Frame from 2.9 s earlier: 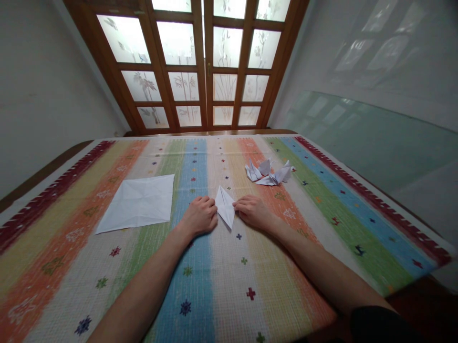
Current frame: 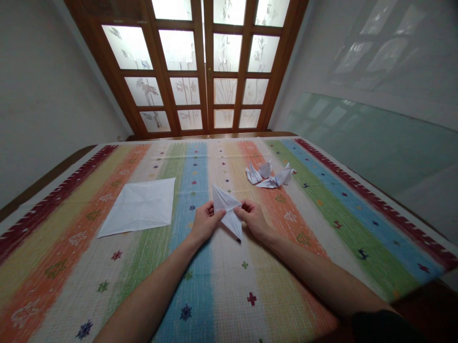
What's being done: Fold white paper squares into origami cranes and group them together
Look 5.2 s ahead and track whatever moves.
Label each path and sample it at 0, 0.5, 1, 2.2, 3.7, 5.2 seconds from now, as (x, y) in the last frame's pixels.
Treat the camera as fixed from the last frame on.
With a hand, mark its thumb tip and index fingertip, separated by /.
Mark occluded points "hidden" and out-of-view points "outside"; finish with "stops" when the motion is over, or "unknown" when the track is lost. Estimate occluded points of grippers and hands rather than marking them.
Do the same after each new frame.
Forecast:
left hand: (227, 211)/(223, 207) (231, 217)/(229, 215) (223, 208)/(221, 210) (224, 207)/(216, 205) (217, 207)/(221, 205) (219, 215)/(215, 219)
right hand: (233, 209)/(236, 212) (231, 211)/(233, 213) (228, 216)/(231, 209) (239, 204)/(241, 199) (234, 220)/(228, 222) (235, 214)/(239, 220)

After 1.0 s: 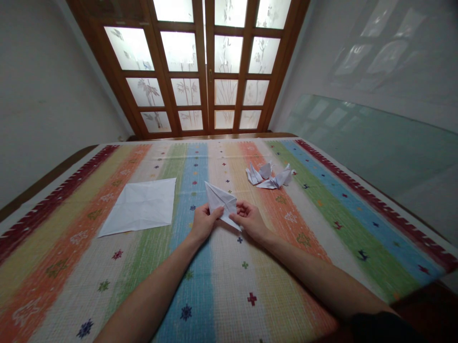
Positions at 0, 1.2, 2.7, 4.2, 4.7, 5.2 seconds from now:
partly folded white paper crane: (223, 205) (229, 207) (226, 212) stops
left hand: (224, 209)/(222, 211) (224, 207)/(217, 206) (218, 207)/(221, 205) (219, 215)/(215, 219) (211, 215)/(209, 219) (218, 223)/(218, 225)
right hand: (228, 216)/(232, 209) (239, 205)/(242, 200) (234, 221)/(229, 222) (236, 215)/(240, 220) (237, 215)/(238, 218) (232, 225)/(233, 228)

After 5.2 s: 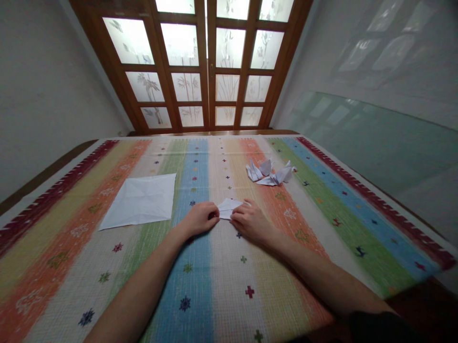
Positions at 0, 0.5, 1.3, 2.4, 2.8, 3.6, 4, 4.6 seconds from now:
partly folded white paper crane: (228, 209) (228, 208) (229, 210) (229, 209) (229, 212) (230, 212) (234, 211) (229, 199)
left hand: (217, 218)/(217, 220) (225, 222)/(218, 218) (221, 214)/(220, 218) (221, 212)/(219, 208) (219, 210)/(220, 208) (215, 208)/(218, 209) (228, 223)/(229, 218) (226, 205)/(220, 204)
right hand: (231, 221)/(232, 223) (229, 217)/(232, 220) (236, 214)/(234, 215) (233, 205)/(228, 194) (231, 205)/(227, 206) (233, 206)/(227, 200) (241, 202)/(236, 198) (234, 205)/(232, 192)

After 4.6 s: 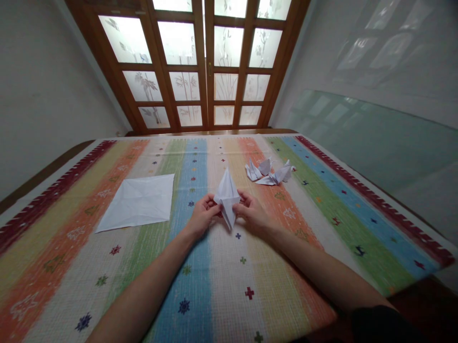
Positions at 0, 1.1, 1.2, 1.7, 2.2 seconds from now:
partly folded white paper crane: (228, 199) (227, 208) (227, 208) (225, 210) (223, 210)
left hand: (225, 206)/(219, 204) (218, 214)/(224, 212) (221, 221)/(223, 221) (221, 213)/(219, 218) (211, 213)/(208, 220)
right hand: (233, 205)/(231, 192) (231, 219)/(231, 220) (229, 220)/(231, 222) (229, 211)/(232, 215) (229, 211)/(232, 215)

